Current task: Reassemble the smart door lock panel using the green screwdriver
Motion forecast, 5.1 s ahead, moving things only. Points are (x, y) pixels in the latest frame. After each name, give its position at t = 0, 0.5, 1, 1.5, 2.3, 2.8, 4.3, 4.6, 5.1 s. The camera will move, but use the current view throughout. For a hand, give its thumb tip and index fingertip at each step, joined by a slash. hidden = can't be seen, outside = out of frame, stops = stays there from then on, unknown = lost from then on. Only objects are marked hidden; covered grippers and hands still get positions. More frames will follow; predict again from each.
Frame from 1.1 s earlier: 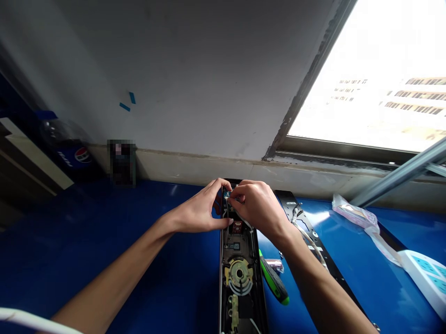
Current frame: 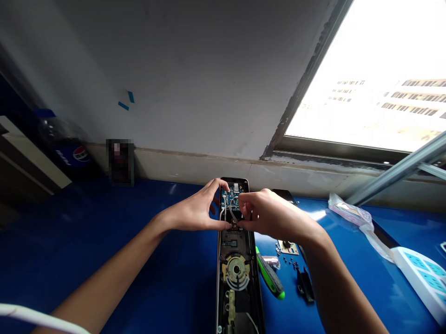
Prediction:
short grey cable with connector: (232, 213) (233, 214) (235, 212) (242, 208) (236, 208) stops
right hand: (246, 222)/(250, 220) (247, 223)/(247, 220) (248, 224)/(243, 217) (255, 216)/(243, 214) (241, 212)/(241, 206) (243, 218)/(243, 210) (241, 216)/(229, 206) (240, 212)/(233, 210) (239, 212)/(234, 207)

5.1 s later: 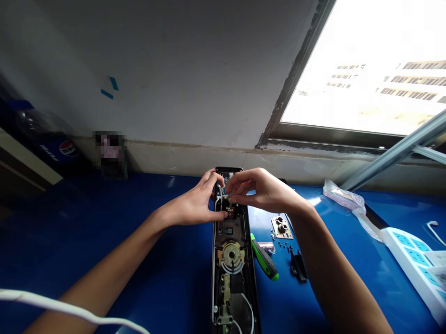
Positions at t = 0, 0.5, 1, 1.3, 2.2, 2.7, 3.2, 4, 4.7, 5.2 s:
left hand: (230, 216)/(226, 191) (230, 216)/(225, 191) (231, 216)/(226, 191) (230, 215)/(226, 192) (230, 215)/(226, 192) (227, 217)/(224, 189) (230, 214)/(220, 199) (230, 213)/(229, 211) stops
right hand: (233, 201)/(228, 196) (231, 199)/(224, 196) (234, 200)/(225, 197) (234, 199)/(223, 199) (230, 199)/(218, 200) (241, 201)/(230, 199) (235, 211)/(235, 210) stops

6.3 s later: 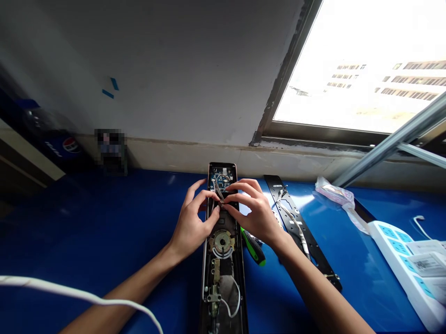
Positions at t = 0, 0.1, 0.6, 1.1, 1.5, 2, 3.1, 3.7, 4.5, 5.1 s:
black plastic cover bracket: (286, 254) (286, 254) (286, 254) (286, 254) (286, 254) (288, 251) (221, 208) (221, 211) stops
left hand: (219, 207)/(219, 202) (220, 207)/(219, 201) (220, 206)/(221, 198) (266, 227)/(268, 230) (273, 235)/(271, 239) (276, 238)/(271, 245) (207, 210)/(213, 193) (214, 216)/(216, 193) (217, 217)/(218, 195) (219, 225)/(225, 203)
right hand: (227, 203)/(224, 203) (227, 204)/(224, 203) (251, 203)/(252, 200) (280, 207)/(280, 209) (279, 222)/(275, 218) (285, 246)/(291, 240) (221, 208)/(227, 208) (222, 206)/(226, 207) (226, 198)/(236, 203) (250, 227)/(252, 234)

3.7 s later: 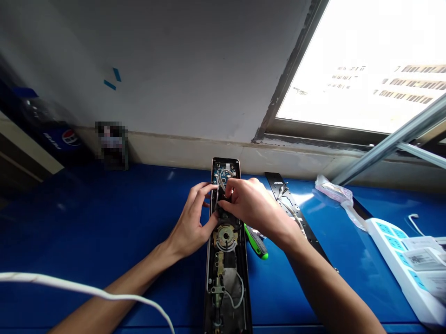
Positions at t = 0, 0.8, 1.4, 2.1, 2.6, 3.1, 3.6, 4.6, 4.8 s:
green and black screwdriver: (256, 241) (256, 241) (256, 241) (255, 239) (273, 218) (283, 178) (286, 176) (288, 175) (307, 168)
black plastic cover bracket: (224, 205) (225, 205) (223, 206) (222, 209) (223, 210) hidden hidden hidden (235, 205)
small black screw: hidden hidden hidden hidden hidden hidden hidden (277, 211) (288, 233)
left hand: (217, 210)/(220, 187) (220, 211)/(221, 189) (222, 219)/(228, 197) (223, 221)/(230, 202) (223, 222)/(232, 204) (245, 219)/(244, 193) (245, 219)/(250, 196) (254, 198)/(260, 198) (229, 190)/(242, 191)
right hand: (225, 201)/(229, 201) (229, 192)/(240, 197) (253, 221)/(256, 227) (247, 234)/(254, 233) (263, 209)/(273, 214) (276, 183)/(276, 181) (282, 183)/(276, 168) (286, 176)/(280, 168) (299, 158)/(291, 142)

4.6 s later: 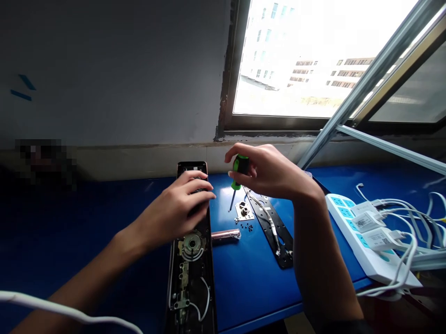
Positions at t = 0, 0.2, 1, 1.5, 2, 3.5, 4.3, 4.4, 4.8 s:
green and black screwdriver: (239, 173) (243, 164) (223, 152) (229, 150) (232, 149) (183, 116) (150, 126) (144, 136) (146, 149)
small black screw: (229, 212) (229, 236) (182, 203) (183, 203) (185, 204) (166, 195) (140, 197) (140, 199) (150, 198)
left hand: (208, 202)/(217, 200) (181, 199)/(197, 196) (186, 210)/(192, 212) (186, 210)/(194, 204) (190, 210)/(198, 199) (180, 200)/(191, 173) (172, 209)/(160, 206) (177, 212)/(164, 208) (177, 212)/(166, 210)
right hand: (234, 175)/(228, 167) (232, 157)/(225, 142) (220, 141)/(222, 123) (224, 137)/(227, 119) (225, 134)/(233, 119) (189, 138)/(202, 64) (164, 149)/(163, 76) (161, 157)/(151, 92) (161, 166)/(142, 120)

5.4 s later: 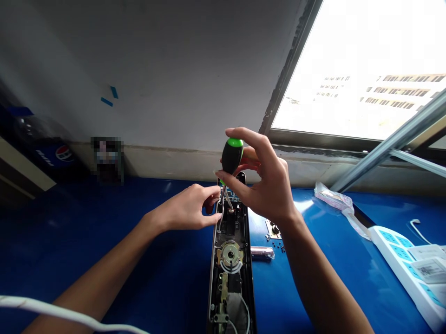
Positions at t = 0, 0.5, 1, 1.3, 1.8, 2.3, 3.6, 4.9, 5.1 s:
green and black screwdriver: (231, 159) (230, 163) (235, 165) (235, 167) (238, 169) (238, 173) (231, 170) (233, 172) (235, 172)
left hand: (222, 215)/(214, 210) (224, 218)/(222, 205) stops
right hand: (228, 173)/(225, 134) (234, 165)/(219, 134) (239, 164)/(227, 141) (244, 161)/(224, 140) (236, 170)/(230, 144) (235, 171)/(228, 149) (240, 166)/(221, 143) (231, 186)/(218, 153) (231, 183)/(222, 154)

